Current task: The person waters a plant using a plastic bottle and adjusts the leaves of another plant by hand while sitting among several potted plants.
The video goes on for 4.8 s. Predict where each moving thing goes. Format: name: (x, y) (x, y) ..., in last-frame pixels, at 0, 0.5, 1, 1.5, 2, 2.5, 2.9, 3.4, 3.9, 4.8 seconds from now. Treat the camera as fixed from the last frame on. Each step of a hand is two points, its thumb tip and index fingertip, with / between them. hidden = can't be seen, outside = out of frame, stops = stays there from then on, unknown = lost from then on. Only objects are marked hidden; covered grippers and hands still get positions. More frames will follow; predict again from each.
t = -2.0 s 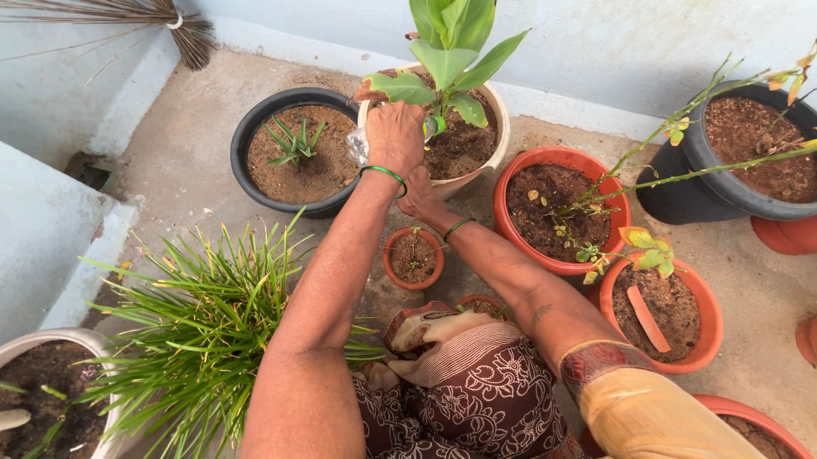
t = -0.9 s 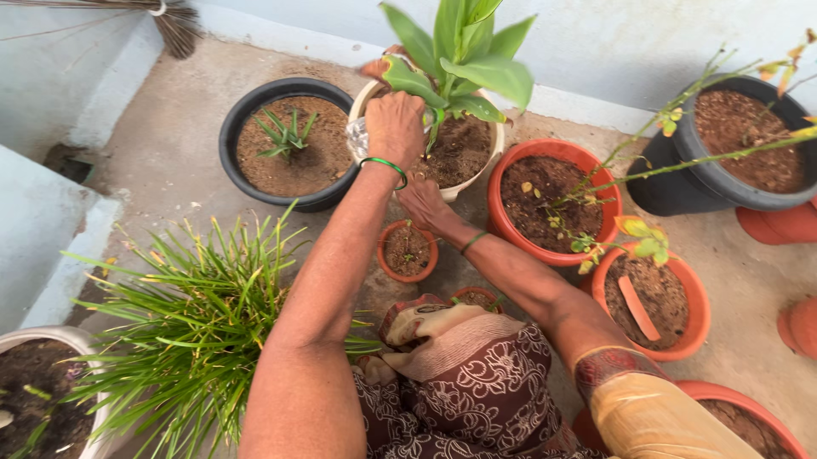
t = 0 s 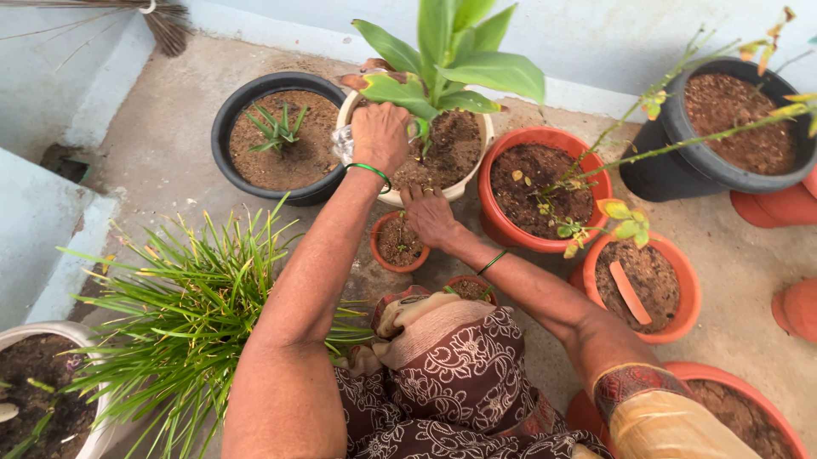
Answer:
clear plastic bottle with green cap: (374, 138) (354, 144) (306, 131) (353, 104) (356, 122) (371, 122) (372, 119) (369, 109) (331, 113) (345, 111)
left hand: (404, 129)/(398, 126) (377, 138)/(377, 129) (323, 117)/(324, 117) (370, 94)/(371, 93) (377, 115)/(377, 111) (393, 116)/(391, 113) (398, 111)/(396, 106) (389, 101)/(386, 101) (347, 101)/(347, 96) (361, 101)/(359, 98)
right hand: (408, 229)/(408, 192) (415, 173)/(411, 174) (435, 131)/(432, 90) (420, 138)/(410, 135) (417, 142)/(434, 103) (422, 172)/(424, 140) (410, 169)/(422, 137) (406, 171)/(418, 137) (411, 164)/(424, 132) (437, 139)/(439, 119)

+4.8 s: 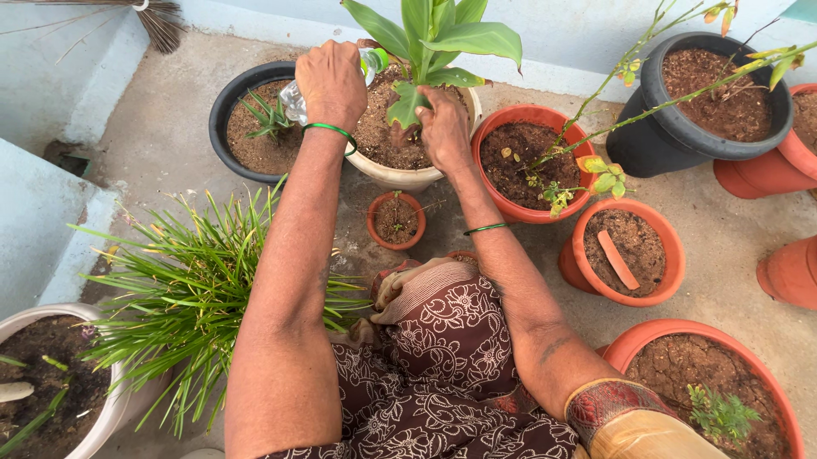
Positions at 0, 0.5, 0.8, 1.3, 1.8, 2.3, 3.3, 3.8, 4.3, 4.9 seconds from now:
clear plastic bottle with green cap: (332, 84) (342, 82) (347, 83) (343, 84) (338, 88) (328, 92) (334, 89) (349, 90) (370, 91) (366, 86)
left hand: (346, 75)/(344, 71) (356, 75)/(354, 74) (357, 76)/(355, 73) (356, 77)/(353, 75) (355, 82)/(350, 81) (343, 83)/(340, 90) (350, 77)/(346, 85) (363, 83)/(361, 87) (390, 80)/(350, 72) (387, 100)/(358, 65)
right hand: (420, 110)/(422, 91) (458, 105)/(449, 99) (437, 140)/(423, 135) (419, 138)/(441, 82) (423, 133)/(442, 81) (426, 133)/(442, 77) (426, 133)/(445, 72) (424, 133)/(445, 71) (389, 137)/(400, 101) (376, 146)/(373, 99)

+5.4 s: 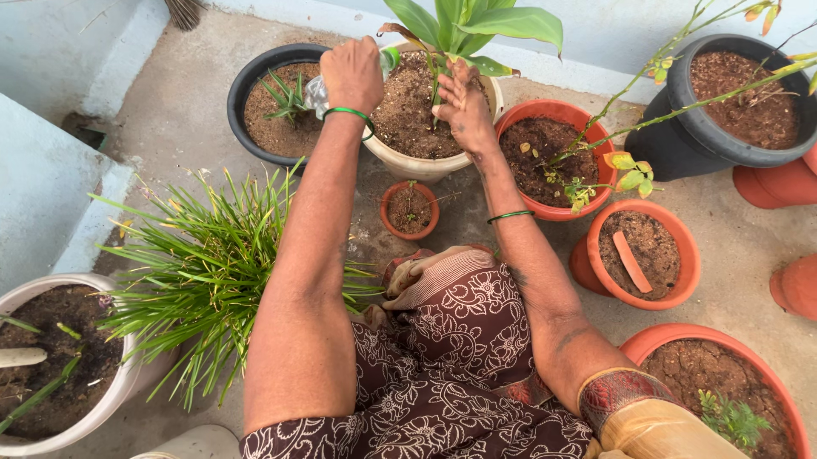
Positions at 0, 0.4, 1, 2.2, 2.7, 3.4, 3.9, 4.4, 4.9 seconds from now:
clear plastic bottle with green cap: (350, 79) (357, 81) (334, 80) (381, 88) (368, 87) (350, 84) (359, 76) (361, 71) (355, 76)
left hand: (363, 70)/(359, 66) (375, 74)/(373, 72) (351, 75)/(349, 66) (401, 75)/(401, 79) (385, 78)/(378, 85) (366, 78)/(364, 82) (375, 67)/(373, 68) stops

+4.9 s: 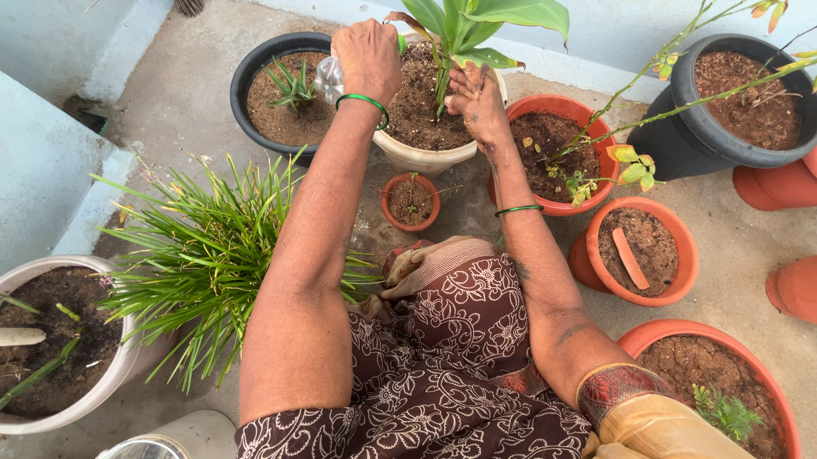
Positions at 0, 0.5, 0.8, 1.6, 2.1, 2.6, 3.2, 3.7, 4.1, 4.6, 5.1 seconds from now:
clear plastic bottle with green cap: (360, 65) (359, 64) (362, 62) (359, 63) (374, 71) (398, 70) (404, 51) (422, 51) (414, 48) (373, 50) (360, 37)
left hand: (379, 62)/(378, 57) (379, 61)/(378, 55) (381, 56)/(381, 49) (376, 62)/(378, 57) (389, 63)/(388, 71) (417, 60)/(424, 59) (422, 39)/(425, 50) (451, 46)/(452, 52) (434, 40)/(433, 51) (389, 43)/(391, 49) (373, 16)/(375, 25)
right hand: (452, 102)/(460, 61) (446, 101)/(452, 71) (442, 114)/(448, 113) (436, 127)/(438, 101) (433, 131)/(440, 114) (470, 98)/(479, 89) (487, 77)/(490, 43) (500, 58)/(503, 30) (495, 69)/(492, 42) (476, 58)/(473, 40) (429, 52)/(418, 40)

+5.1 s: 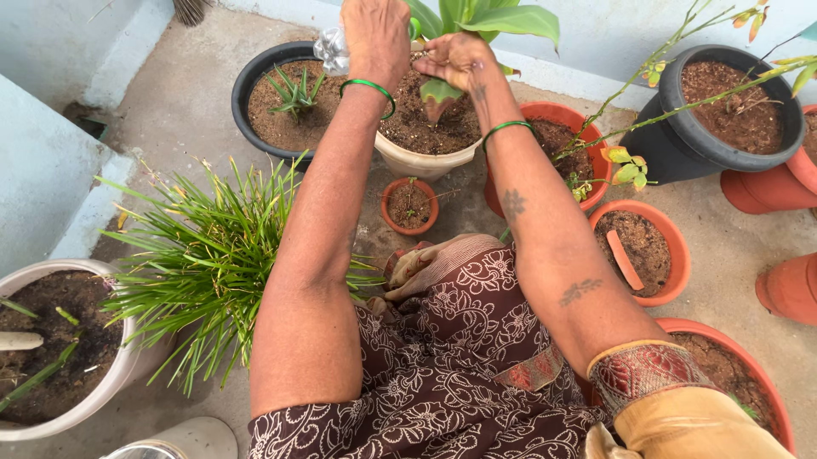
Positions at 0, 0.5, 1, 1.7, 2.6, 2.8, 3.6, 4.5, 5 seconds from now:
clear plastic bottle with green cap: (366, 42) (377, 41) (362, 40) (368, 48) (351, 48) (350, 46) (347, 48) (407, 45) (445, 51)
left hand: (379, 22)/(381, 31) (408, 28)/(404, 25) (389, 29)/(389, 26) (393, 42)/(375, 28) (366, 47)/(366, 38) (368, 45)/(366, 35) (363, 55)/(361, 43) (434, 36)/(435, 30) (469, 41)/(457, 43)
right hand: (434, 58)/(423, 47) (428, 58)/(421, 46) (429, 58)/(418, 54) (397, 18)/(380, 21) (441, 10)/(438, 44) (444, 11)/(434, 39) (436, 9)/(432, 34) (506, 55)/(498, 48) (515, 62)/(513, 55)

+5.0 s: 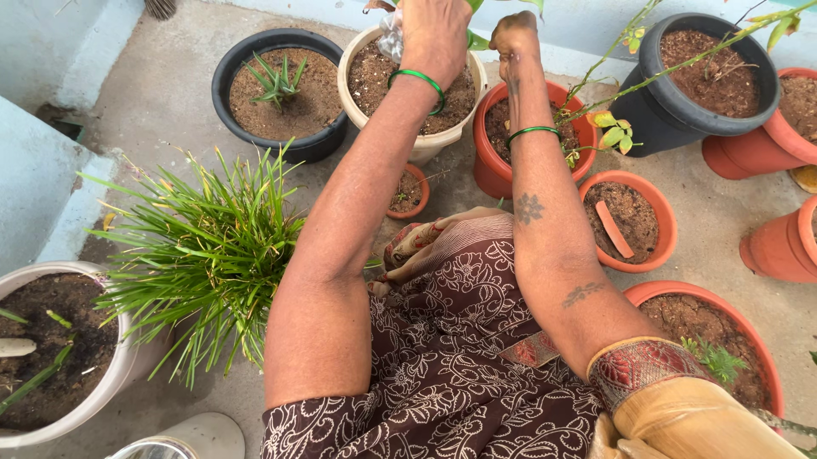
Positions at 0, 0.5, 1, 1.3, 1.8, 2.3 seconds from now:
clear plastic bottle with green cap: (421, 31) (382, 21) (338, 33) (351, 28) (381, 27) (410, 31)
left hand: (445, 19)/(433, 22) (406, 17)/(409, 13) (357, 20)/(348, 22) (368, 16)/(362, 23) (399, 17)/(402, 15) (424, 21)/(426, 11)
right hand: (493, 41)/(491, 34) (494, 43)/(484, 33) (479, 44)/(472, 42) (477, 40)/(473, 38) stops

